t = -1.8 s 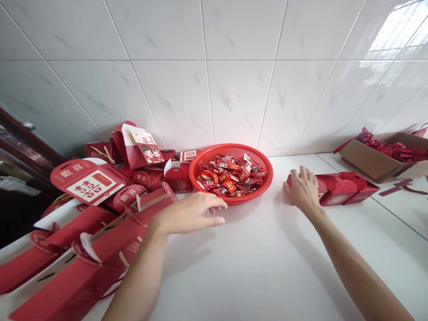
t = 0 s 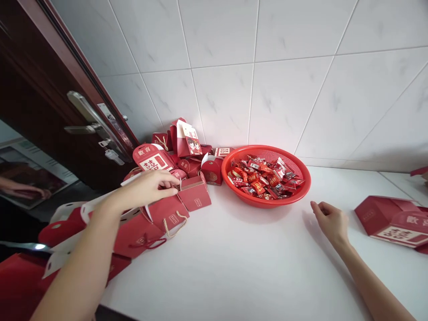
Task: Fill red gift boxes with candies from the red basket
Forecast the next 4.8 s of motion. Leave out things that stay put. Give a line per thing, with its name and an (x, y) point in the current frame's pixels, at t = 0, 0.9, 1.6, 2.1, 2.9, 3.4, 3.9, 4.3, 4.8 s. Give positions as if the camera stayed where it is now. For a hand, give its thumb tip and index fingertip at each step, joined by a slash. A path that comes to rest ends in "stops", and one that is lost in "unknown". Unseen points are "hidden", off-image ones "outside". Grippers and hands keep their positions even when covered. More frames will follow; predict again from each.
red gift box with white interior: (194, 193) (260, 238) (259, 238) (261, 239) (260, 237) (254, 235) stops
left hand: (183, 188)/(180, 189) (234, 223)/(242, 235) (254, 233)/(261, 225) (252, 226)/(259, 218) (243, 248)/(250, 218) (246, 250)/(246, 215) (249, 226)/(244, 217) (246, 173)/(246, 176) (252, 179)/(257, 172)
right hand: (312, 202)/(321, 217) (311, 201)/(319, 216) (300, 199)/(308, 213) (290, 223)/(288, 228) (297, 250)/(290, 233) (287, 254)/(281, 231) (285, 198)/(291, 201) (281, 173)/(281, 180) (270, 178)/(273, 180)

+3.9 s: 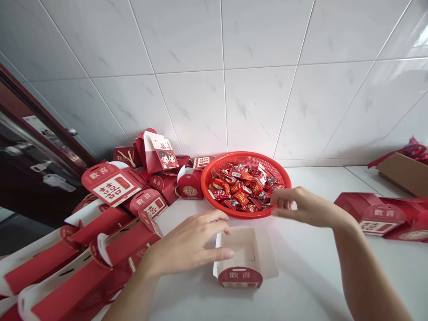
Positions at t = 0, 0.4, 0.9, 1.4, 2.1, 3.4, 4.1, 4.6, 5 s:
bunch of red and white wrapped candies: hidden hidden hidden hidden hidden (240, 188) (234, 179) (232, 172) (234, 174)
left hand: (234, 254)/(229, 241) (227, 188)/(227, 191) (235, 192)/(239, 182) (237, 194)/(237, 191) (241, 191)/(241, 191) (237, 191)/(238, 189) (234, 184)/(230, 177) (234, 178)/(232, 169) (240, 181)/(237, 172)
right hand: (269, 211)/(276, 213) (263, 182)/(264, 188) (253, 187)/(256, 189) (249, 180)/(253, 184) (267, 174)/(265, 179) (276, 169)/(272, 168) (258, 181)/(254, 173) (246, 182)/(250, 176) (244, 187)/(245, 181)

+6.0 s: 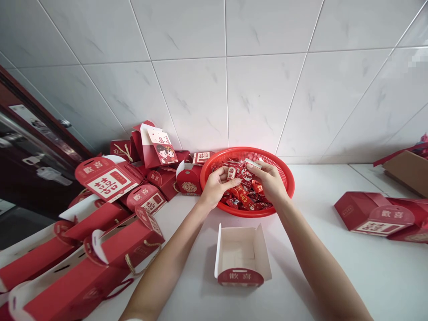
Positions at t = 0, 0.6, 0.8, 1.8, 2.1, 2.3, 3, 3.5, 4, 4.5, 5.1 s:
bunch of red and white wrapped candies: (236, 172) (232, 174) (233, 176) (226, 174) (224, 173) (221, 172) (226, 170) (218, 168) (231, 173) (235, 172) (246, 174)
left hand: (244, 182)/(236, 172) (246, 184)/(237, 173) (247, 187)/(238, 175) (242, 176)/(232, 174) (238, 173)/(228, 176) (233, 169)/(225, 172) (237, 174)/(232, 171) (231, 172)/(223, 168) (232, 166)/(231, 171) (231, 168)/(231, 169) (243, 181)/(239, 170)
right hand: (246, 163)/(246, 166) (241, 169)/(242, 172) (244, 168)/(247, 175) (238, 194)/(238, 180) (241, 183)/(250, 183) (240, 179)/(251, 182) (250, 171)/(258, 175) (252, 180)/(259, 174) (240, 181)/(243, 179) (244, 175)/(246, 171) (250, 176)/(251, 174)

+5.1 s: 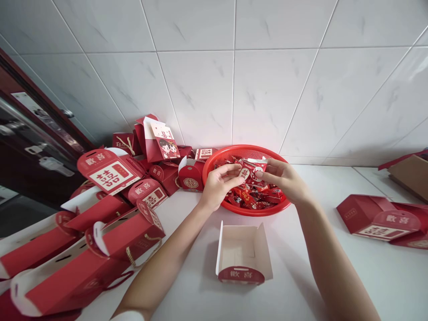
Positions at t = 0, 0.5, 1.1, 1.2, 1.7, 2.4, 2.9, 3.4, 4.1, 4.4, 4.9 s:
bunch of red and white wrapped candies: (250, 172) (251, 170) (249, 173) (248, 173) (237, 167) (224, 162) (226, 163) (229, 164) (228, 167) (223, 164) (213, 159)
red candy packet with black character: hidden hidden hidden hidden hidden hidden hidden hidden (244, 175) (250, 165) (269, 159)
left hand: (247, 179)/(243, 167) (246, 179)/(241, 164) (250, 176)/(247, 170) (252, 177)/(249, 170) (242, 171)/(238, 171) (232, 166)/(226, 165) (235, 167)/(228, 168) (237, 170)/(234, 168) (242, 172)/(236, 166) (235, 166)/(229, 164) (223, 160)/(216, 163)
right hand: (255, 173)/(255, 172) (257, 171)/(256, 168) (257, 171)/(256, 174) (256, 170)/(252, 173) (279, 181)/(278, 179) (276, 190)/(271, 190) (271, 170)/(271, 178) (267, 163)/(270, 174) (245, 176)/(246, 175) (254, 167)/(256, 165) (268, 160)/(275, 160)

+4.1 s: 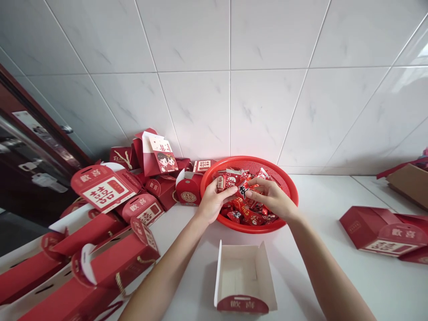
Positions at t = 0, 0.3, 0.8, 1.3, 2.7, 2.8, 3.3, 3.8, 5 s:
bunch of red and white wrapped candies: (227, 181) (222, 177) (212, 173) (227, 180) (230, 182) (226, 181) stops
red candy packet with black character: (243, 189) (249, 178) (268, 173) (246, 181) (249, 183) (246, 179) stops
orange-red wrapped candy: hidden hidden hidden hidden hidden hidden (256, 188) (256, 185) (247, 193)
left hand: (242, 186)/(235, 179) (234, 180)/(228, 177) (221, 174)/(215, 177) (241, 188)/(235, 180) (246, 191)/(236, 177) (244, 189)/(233, 176) (241, 187)/(231, 176) stops
right hand: (244, 190)/(245, 189) (253, 181)/(255, 178) (267, 174)/(274, 173) (247, 184)/(253, 181) (255, 174)/(255, 180) (257, 174)/(255, 179) (260, 196)/(261, 198) (259, 190)/(258, 184) (244, 198)/(248, 189)

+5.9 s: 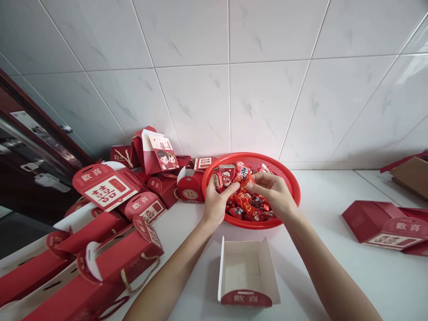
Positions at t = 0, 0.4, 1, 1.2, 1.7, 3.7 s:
bunch of red and white wrapped candies: (225, 177) (225, 178) (225, 180) (223, 182) (225, 228) (217, 215)
red candy packet with black character: (244, 171) (246, 173) (247, 223) (247, 249) hidden hidden
orange-red wrapped candy: (248, 185) (256, 179) (266, 182) (257, 236) hidden hidden
left hand: (241, 182)/(230, 171) (242, 183)/(231, 172) (240, 179)/(233, 178) (239, 192)/(230, 181) (231, 253)/(222, 230) (225, 230)/(227, 212)
right hand: (246, 185)/(247, 183) (257, 174)/(261, 175) (269, 180)/(271, 179) (252, 250)/(253, 248) unknown

